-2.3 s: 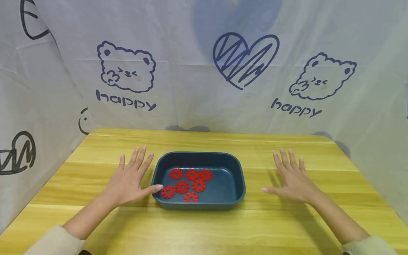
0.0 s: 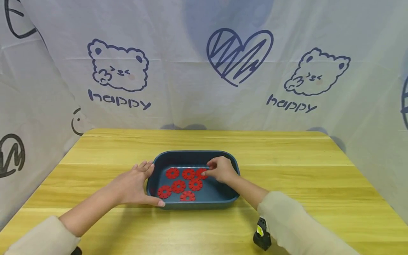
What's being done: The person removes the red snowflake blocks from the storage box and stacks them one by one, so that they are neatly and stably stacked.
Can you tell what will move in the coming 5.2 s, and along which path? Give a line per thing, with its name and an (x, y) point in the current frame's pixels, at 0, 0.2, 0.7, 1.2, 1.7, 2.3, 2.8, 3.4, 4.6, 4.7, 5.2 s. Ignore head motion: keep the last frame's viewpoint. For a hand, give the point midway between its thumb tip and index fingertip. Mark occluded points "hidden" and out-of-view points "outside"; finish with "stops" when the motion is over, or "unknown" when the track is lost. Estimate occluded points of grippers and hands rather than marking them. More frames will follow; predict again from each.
red snowflake block: (202, 174) (202, 174) (202, 174) (203, 174) (204, 172) (203, 168) (212, 162) (228, 163) (259, 176) (260, 177) (264, 184)
right hand: (203, 168) (203, 171) (203, 174) (204, 174) (204, 170) (203, 167) (213, 162) (228, 163) (258, 176) (259, 178) (262, 183)

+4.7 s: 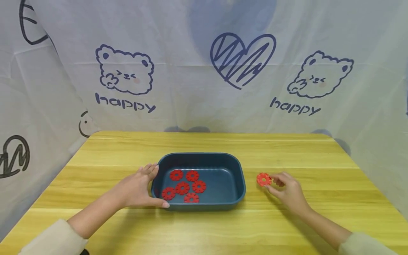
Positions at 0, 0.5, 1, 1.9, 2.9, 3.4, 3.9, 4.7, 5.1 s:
red snowflake block: (264, 179) (268, 186) stops
right hand: (262, 180) (265, 185) (265, 187) (260, 166) (229, 158) (213, 160) (202, 168) (200, 183) (200, 184)

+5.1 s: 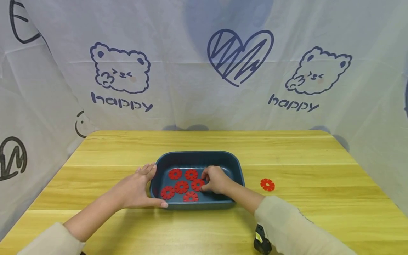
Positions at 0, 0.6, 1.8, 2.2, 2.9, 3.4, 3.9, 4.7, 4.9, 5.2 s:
red snowflake block: (198, 185) (199, 184) (212, 170) (224, 169) (244, 170) (256, 172) (264, 178) (268, 184) stops
right hand: (199, 182) (200, 182) (212, 169) (224, 169) (243, 170) (255, 173) (262, 178) (265, 183) stops

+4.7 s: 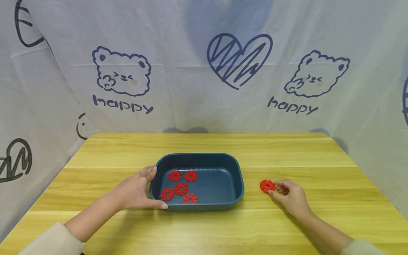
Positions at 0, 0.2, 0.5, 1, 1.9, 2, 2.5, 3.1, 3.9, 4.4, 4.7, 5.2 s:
right hand: (265, 185) (265, 185) (265, 185) (264, 186) (264, 186) (265, 184) (259, 159) (236, 155) (211, 157) (197, 165) (193, 167) (192, 174)

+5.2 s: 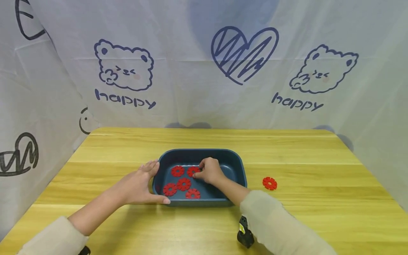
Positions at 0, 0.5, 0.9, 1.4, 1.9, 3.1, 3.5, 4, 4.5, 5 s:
red snowflake block: (194, 172) (194, 172) (194, 172) (195, 173) (199, 171) (217, 162) (226, 162) (238, 164) (250, 166) (262, 170)
right hand: (195, 170) (195, 172) (195, 172) (196, 171) (199, 168) (217, 163) (226, 163) (237, 165) (248, 167) (260, 171)

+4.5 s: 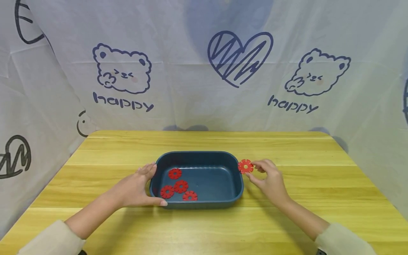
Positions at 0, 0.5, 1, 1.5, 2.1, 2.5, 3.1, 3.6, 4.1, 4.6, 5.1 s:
red snowflake block: (246, 166) (258, 171) (266, 179) (267, 184) stops
right hand: (245, 168) (256, 172) (264, 180) (265, 184) (263, 183) (263, 184) (263, 184) (263, 184) (265, 183) (262, 161) (239, 155)

